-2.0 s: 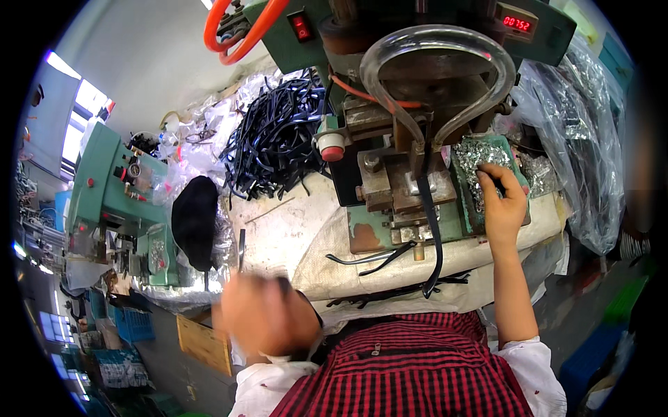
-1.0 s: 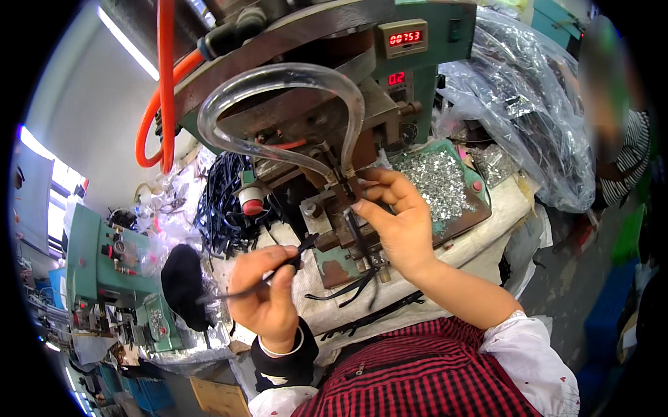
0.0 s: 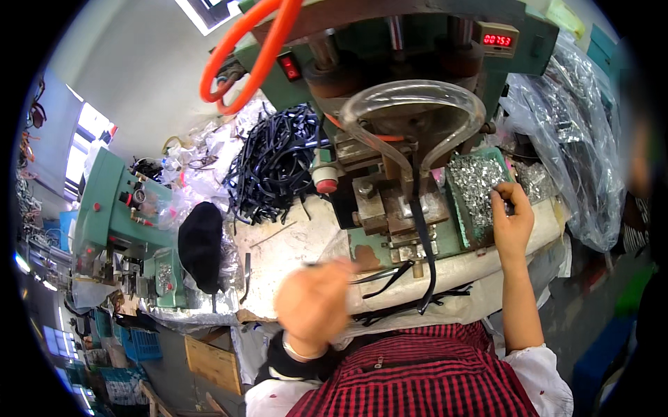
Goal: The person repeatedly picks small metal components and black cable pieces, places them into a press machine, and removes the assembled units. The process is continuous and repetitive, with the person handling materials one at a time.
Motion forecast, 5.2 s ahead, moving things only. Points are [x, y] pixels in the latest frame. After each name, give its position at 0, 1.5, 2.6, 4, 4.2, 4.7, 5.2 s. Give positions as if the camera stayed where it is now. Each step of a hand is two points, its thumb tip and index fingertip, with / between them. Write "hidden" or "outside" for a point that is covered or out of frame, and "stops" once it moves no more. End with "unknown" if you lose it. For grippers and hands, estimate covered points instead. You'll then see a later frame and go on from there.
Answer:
black plastic strip: hidden [394, 265] [429, 245] hidden hidden hidden hidden
left hand: [339, 272]/[350, 265] [416, 276]/[426, 269] [254, 201]/[252, 198] [431, 259]/[433, 253] [429, 257]/[433, 252] [297, 259]/[295, 249] [255, 218]/[254, 216]
right hand: [494, 196]/[498, 193] [430, 213]/[442, 167] [488, 174]/[484, 165] [473, 195]/[480, 182] [482, 200]/[487, 194] [487, 189]/[490, 185] [498, 201]/[498, 197]

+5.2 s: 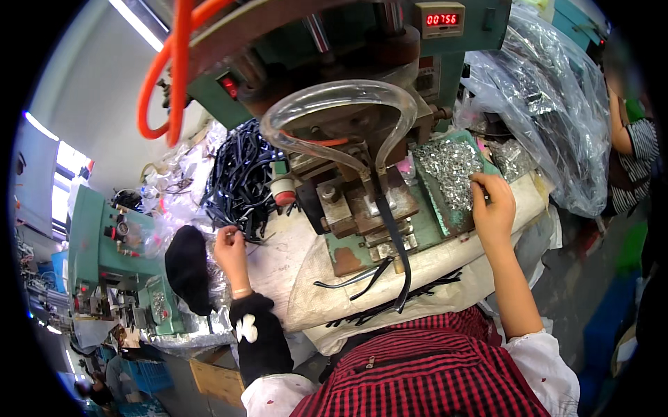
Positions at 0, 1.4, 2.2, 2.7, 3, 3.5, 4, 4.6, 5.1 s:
black plastic strip: [230, 237] [401, 249] [401, 249] [401, 249] hidden hidden hidden hidden hidden
black plastic strip: hidden [235, 259] [247, 247] [269, 237] [335, 289] [402, 246] [395, 247] [395, 247] [374, 242]
black plastic strip: hidden hidden hidden hidden [248, 257] [248, 257] [248, 257] [265, 231] [293, 285]
left hand: [237, 232]/[235, 231] [401, 261]/[406, 253] [250, 242]/[249, 237] [286, 228]/[286, 225] [357, 280]/[345, 279] [410, 250]/[409, 248] [233, 254]/[231, 247] [265, 225]/[268, 226] [313, 250]/[303, 250]
right hand: [474, 185]/[474, 181] [459, 175]/[462, 168] [491, 193]/[492, 186] [390, 190]/[398, 166] [388, 213]/[391, 172] [460, 184]/[465, 180] [449, 167]/[450, 161] [429, 193]/[426, 182] [381, 195]/[386, 161]

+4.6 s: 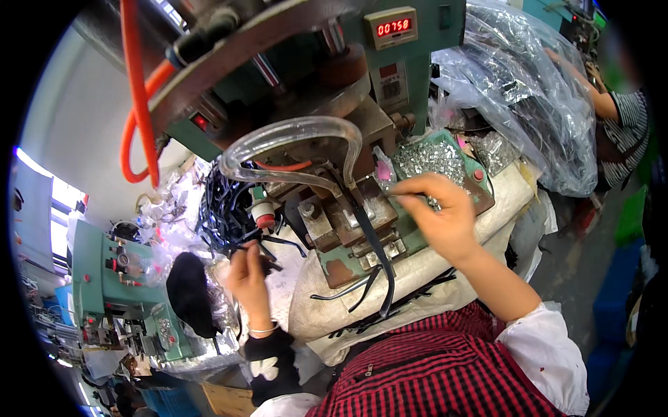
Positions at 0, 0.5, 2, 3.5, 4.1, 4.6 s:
black plastic strip: [380, 255] [358, 253] hidden hidden hidden hidden
black plastic strip: [254, 255] [274, 303] [366, 247] hidden hidden hidden
black plastic strip: hidden hidden [255, 256] [380, 253] stops
black plastic strip: [287, 242] [287, 242] [287, 242] [287, 242] [287, 242] [263, 257]
left hand: [255, 249]/[259, 249] [296, 268]/[286, 269] [254, 249]/[251, 255] [383, 254]/[388, 254] [267, 262]/[267, 256] [267, 253]/[265, 248]
right hand: [403, 199]/[399, 189] [355, 209]/[356, 175] [444, 175]/[443, 167] [442, 177]/[446, 169] [442, 170]/[444, 166] [464, 196]/[462, 188]

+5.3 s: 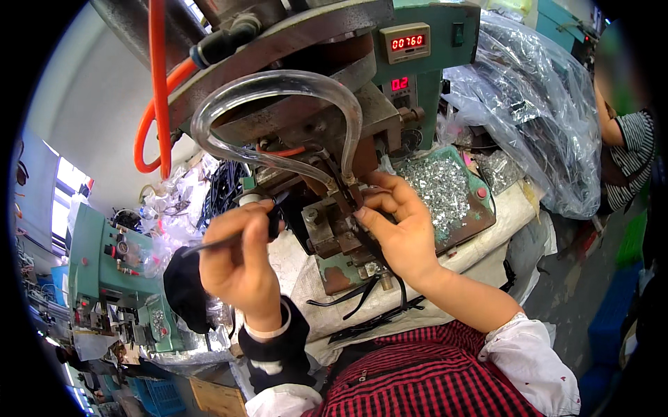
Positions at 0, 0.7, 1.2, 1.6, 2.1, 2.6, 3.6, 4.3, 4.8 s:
black plastic strip: [232, 239] [384, 261] [380, 262] [380, 262] [380, 262] hidden hidden hidden hidden
black plastic strip: hidden hidden hidden hidden [261, 254] [339, 289] [381, 273] [377, 264] [377, 264]
left hand: [254, 224]/[252, 219] [401, 263]/[393, 258] [234, 273]/[231, 267] [235, 247]/[236, 237] [261, 258]/[258, 247] [354, 290]/[342, 265] [390, 285]/[392, 271] [368, 312]/[370, 300] [251, 266]/[249, 258]
right hand: [362, 215]/[367, 179] [456, 187]/[459, 184] [459, 198]/[459, 193] [452, 202]/[451, 195] [372, 212]/[373, 191] [359, 226]/[367, 187] [443, 203]/[445, 190] [437, 190]/[442, 185] [442, 188]/[446, 186]

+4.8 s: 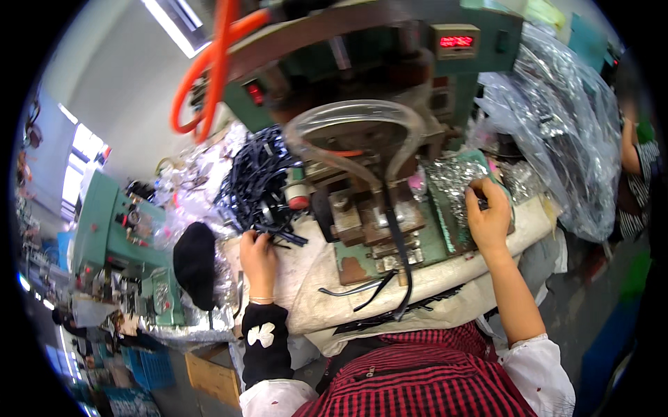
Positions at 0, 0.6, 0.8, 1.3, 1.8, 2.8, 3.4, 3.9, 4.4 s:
black plastic strip: [261, 236] [278, 225] [283, 216] [404, 261] [397, 263] [402, 264] hidden hidden hidden
black plastic strip: hidden hidden hidden hidden hidden [278, 232] [347, 269] [403, 260] [403, 260]
left hand: [268, 246]/[267, 238] [272, 222]/[279, 218] [269, 208]/[277, 201] [415, 267]/[416, 260] [398, 266]/[404, 258] [284, 230]/[281, 217] [339, 272]/[346, 257] [411, 260]/[417, 253] [407, 271]/[410, 261]
right hand: [471, 192]/[475, 191] [409, 205]/[411, 188] [394, 204]/[403, 176] [468, 205]/[474, 195] [438, 179]/[441, 172] [430, 203]/[431, 191] [396, 224]/[407, 174] [494, 177]/[503, 153] [426, 217]/[425, 214]

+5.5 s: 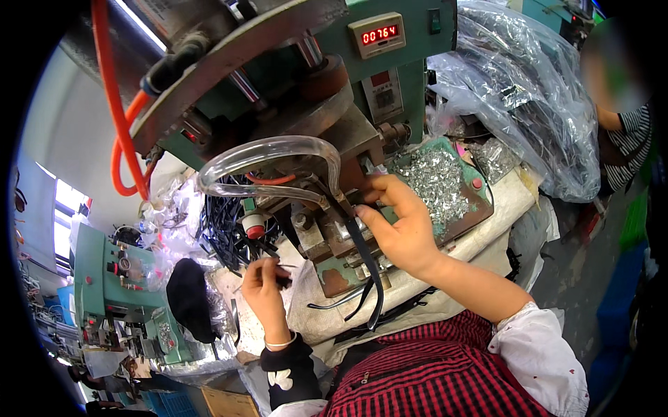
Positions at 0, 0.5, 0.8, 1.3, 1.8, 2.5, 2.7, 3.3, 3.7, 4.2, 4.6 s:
black plastic strip: [271, 275] [276, 302] [376, 267] [382, 261] [382, 261] [375, 264] hidden hidden hidden hidden hidden
black plastic strip: hidden hidden hidden hidden [244, 259] [242, 273] [268, 299] [372, 266] stops
black plastic strip: hidden hidden hidden hidden hidden hidden hidden [245, 266] [245, 266] [253, 283] [259, 272]
left hand: [264, 259]/[275, 260] [304, 269]/[303, 263] [383, 268]/[381, 264] [351, 301]/[351, 291] [262, 260]/[256, 264] [252, 264]/[246, 259] [274, 290]/[271, 286] [381, 260]/[381, 258] [267, 295]/[264, 289] [252, 278]/[250, 281] [254, 264]/[259, 262]
right hand: [363, 209]/[365, 184] [376, 233]/[370, 195] [441, 190]/[444, 183] [437, 182]/[436, 176] [433, 181]/[432, 175] [361, 212]/[365, 179] [356, 228]/[358, 189] [438, 191]/[441, 183] [441, 179]/[441, 170] [459, 197]/[458, 190] [367, 210]/[367, 185]

